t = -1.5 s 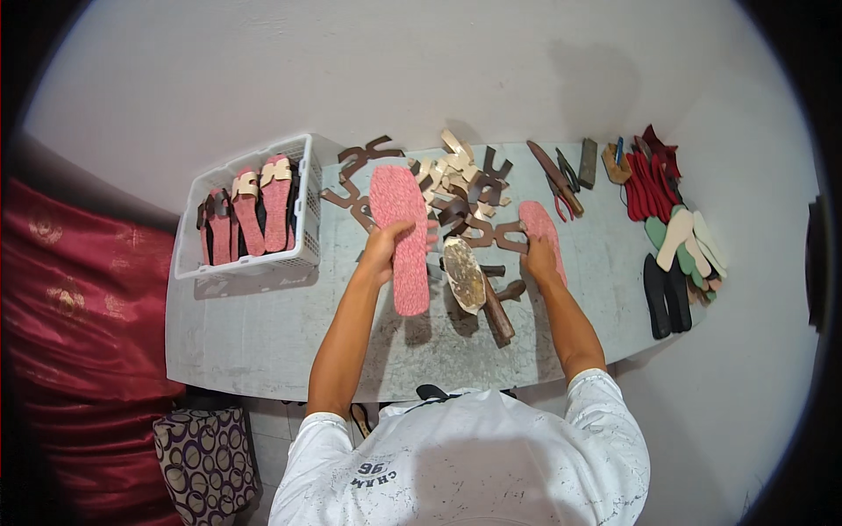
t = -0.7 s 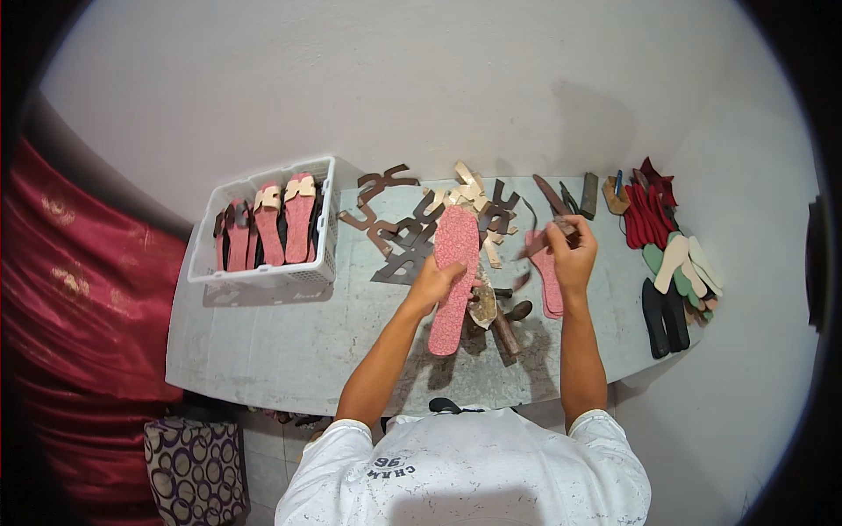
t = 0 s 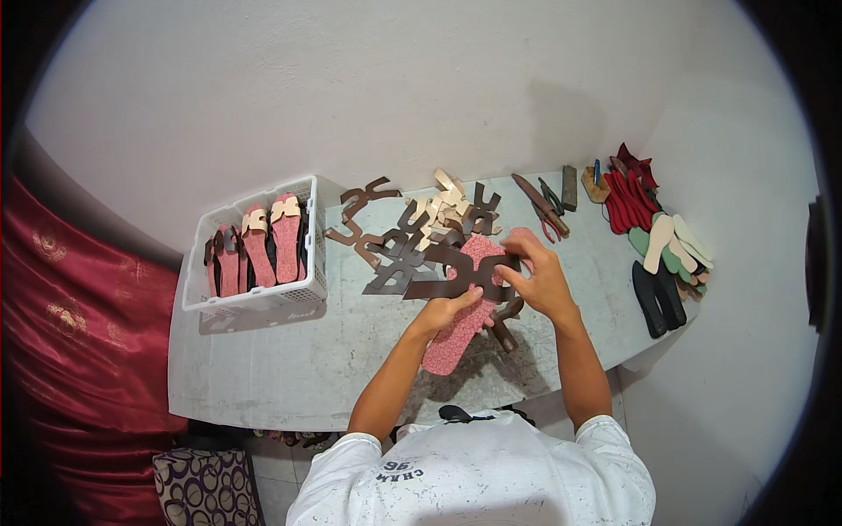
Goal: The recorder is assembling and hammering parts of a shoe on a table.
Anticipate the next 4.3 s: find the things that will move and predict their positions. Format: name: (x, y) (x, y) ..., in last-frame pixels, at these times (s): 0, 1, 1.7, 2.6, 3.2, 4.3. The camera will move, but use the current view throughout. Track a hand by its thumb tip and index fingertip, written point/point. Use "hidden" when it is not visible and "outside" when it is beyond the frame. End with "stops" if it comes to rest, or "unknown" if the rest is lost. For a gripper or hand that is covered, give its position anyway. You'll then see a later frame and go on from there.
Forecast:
pink patterned insole: (464, 309) (475, 321) (466, 352) (444, 349) (437, 365) (444, 365)
brown H-shaped strap: (463, 274) (485, 282) (480, 319) (437, 325) (444, 337) (465, 334)
left hand: (479, 289)/(490, 291) (436, 285)/(428, 271) (469, 310)/(466, 295) (431, 312)/(425, 313) (438, 322)/(435, 322) (455, 316)/(442, 306)
right hand: (502, 262)/(509, 245) (506, 293)/(509, 273) (488, 322)/(488, 305) (455, 325)/(462, 295) (451, 327)/(449, 322) (476, 327)/(468, 315)

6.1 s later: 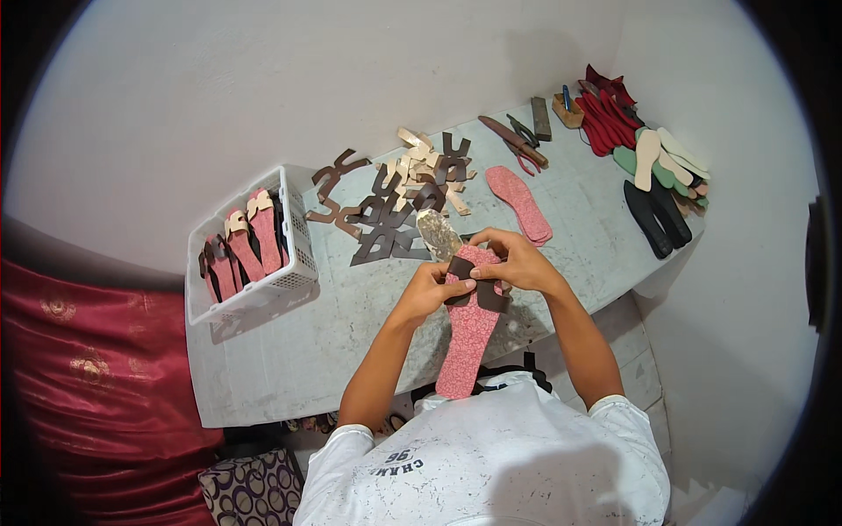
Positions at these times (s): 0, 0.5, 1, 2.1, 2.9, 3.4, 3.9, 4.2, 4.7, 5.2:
pink patterned insole: (470, 323) (454, 282) (453, 283) (474, 286) (481, 268) (463, 261) stops
brown H-shaped strap: (475, 284) (438, 246) (430, 250) (459, 260) (457, 249) (445, 237) (446, 237) (444, 235) (445, 230) (442, 228)
left hand: (473, 287)/(476, 278) (433, 248)/(434, 243) (429, 253)/(430, 247) (447, 260)/(449, 242) (442, 255)/(451, 239) (435, 236)/(441, 213) (434, 228)/(439, 211) (432, 231)/(427, 221) (447, 247)/(434, 225) (445, 247)/(434, 228)
right hand: (475, 276)/(473, 256) (457, 256)/(473, 233) (457, 250)/(444, 255) (469, 250)/(443, 251) (464, 249)/(476, 241) (448, 240)/(463, 222) (447, 240)/(464, 222) (445, 239)/(466, 222) (446, 239)/(455, 210) (449, 237)/(448, 208)

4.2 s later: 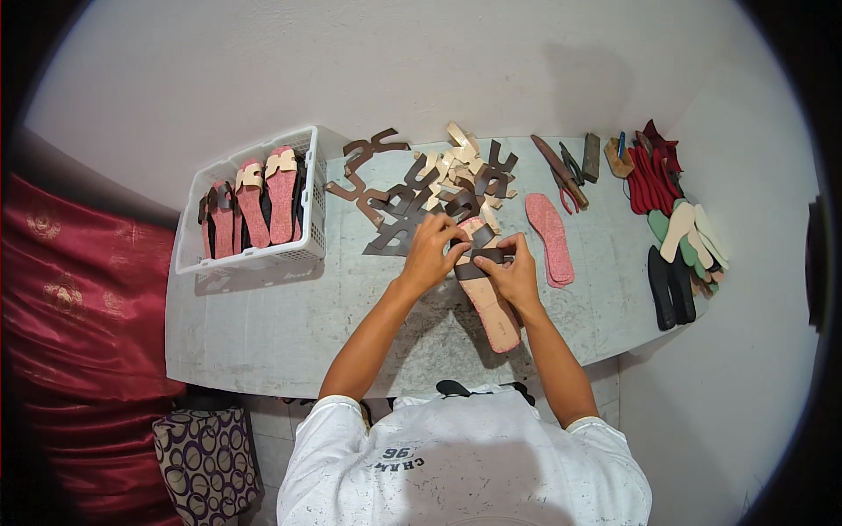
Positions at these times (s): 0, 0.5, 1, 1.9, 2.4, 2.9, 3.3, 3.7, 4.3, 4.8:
pink patterned insole: (487, 289) (485, 290) (486, 292) (485, 291) (484, 292) (475, 292) (476, 293) (473, 292) (474, 292) (457, 298)
brown H-shaped strap: (478, 255) (480, 251) (478, 249) (473, 248) (473, 250) (468, 251) (473, 252) (471, 251) (469, 253) (451, 264)
left hand: (467, 248)/(464, 236) (477, 269)/(470, 243) (475, 268)/(470, 246) (476, 268)/(474, 247) (474, 267)/(477, 250) (467, 266)/(469, 247) (466, 266)/(469, 249) (464, 263)/(467, 250) (461, 272)/(464, 251) (447, 280)/(448, 262)
right hand: (477, 260)/(502, 248) (478, 261)/(495, 233) (483, 259)/(491, 230) (480, 263)/(487, 236) (486, 261)/(487, 238) (482, 261)/(488, 238) (484, 268)/(488, 238) (480, 269)/(485, 239) (496, 274)/(496, 243) (681, 286)/(686, 283)

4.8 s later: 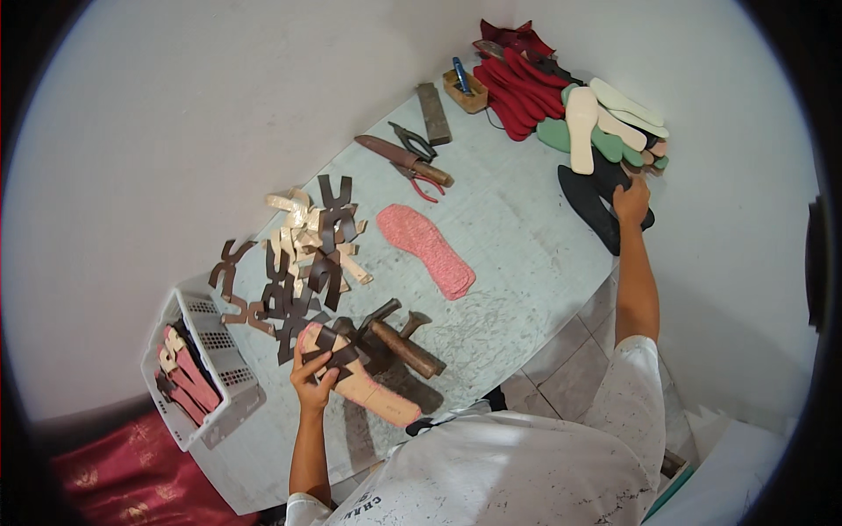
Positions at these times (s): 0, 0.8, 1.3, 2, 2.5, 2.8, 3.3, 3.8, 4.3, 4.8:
pink patterned insole: (357, 380) (357, 376) (368, 365) (373, 360) (404, 393) (388, 377) (357, 345) (325, 307) (366, 376) (362, 375)
brown H-shaped strap: (334, 354) (334, 349) (344, 339) (348, 333) hidden hidden hidden hidden hidden hidden
black rubber outsole: (621, 188) (619, 187) (506, 281) (372, 368) (344, 369) (344, 369) (338, 375) (344, 376) (352, 375) (351, 373)
left hand: (338, 370)/(330, 353) (340, 368)/(331, 350) (349, 354)/(341, 335) (353, 342)/(347, 325) (352, 339)/(348, 323) (344, 336)/(347, 326) (313, 339)/(304, 315) (329, 306)/(327, 291) stops
right hand: (622, 187)/(627, 180) (623, 207)/(639, 194) (503, 301)/(502, 271) (383, 348)/(384, 318) (359, 373)/(358, 344) (355, 371)/(351, 345) (353, 371)/(355, 343) (358, 381)/(349, 347) (394, 394)/(373, 358) (391, 396)/(382, 356)

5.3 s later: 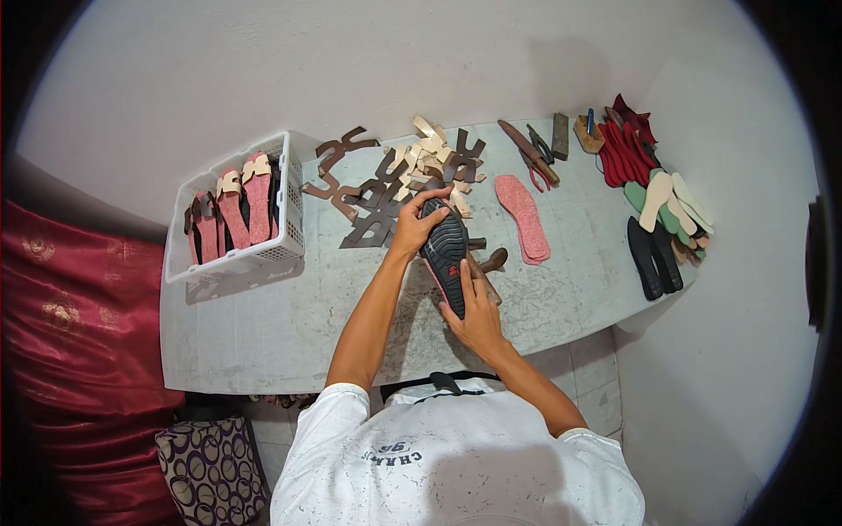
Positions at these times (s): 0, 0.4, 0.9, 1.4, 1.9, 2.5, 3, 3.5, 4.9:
wooden-handled hammer: (485, 277) (485, 277) (488, 270) (513, 209) (467, 243) (472, 239) (467, 248) (472, 261) (496, 261)
left hand: (447, 207)/(447, 192) (443, 207)/(446, 209) (444, 207)/(447, 208) stops
right hand: (444, 307)/(468, 260) (451, 308)/(469, 264) (465, 280)/(480, 262) (502, 230)/(503, 232) (469, 264)/(479, 269) (477, 260)/(482, 266) (470, 269)/(478, 271) (478, 279)/(487, 281) (496, 282)/(489, 282)

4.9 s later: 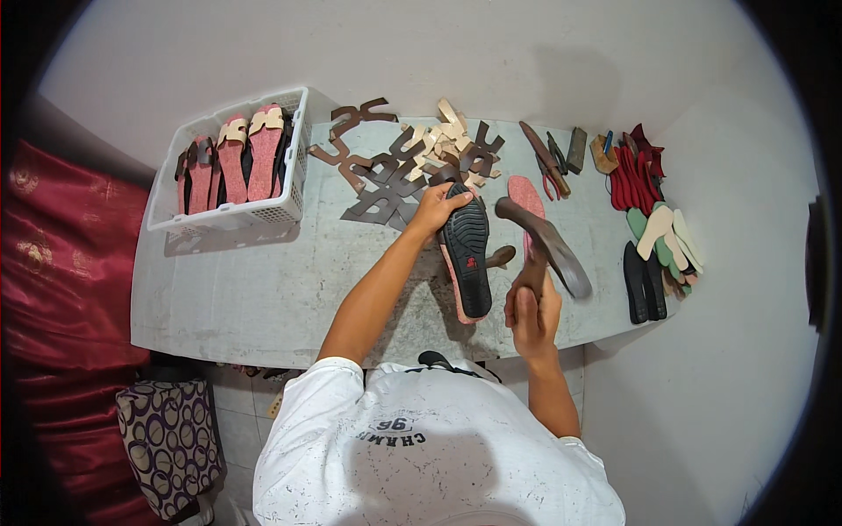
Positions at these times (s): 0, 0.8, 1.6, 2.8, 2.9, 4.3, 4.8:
wooden-handled hammer: (535, 266) (489, 272) (499, 248) (518, 208) (538, 208) (493, 267) (498, 268)
right hand: (522, 285)/(510, 283) (485, 283)/(491, 286) (494, 264)/(498, 271) (516, 229)/(509, 247) (521, 231)/(510, 243) (488, 277)/(490, 276) (504, 285)/(504, 278)

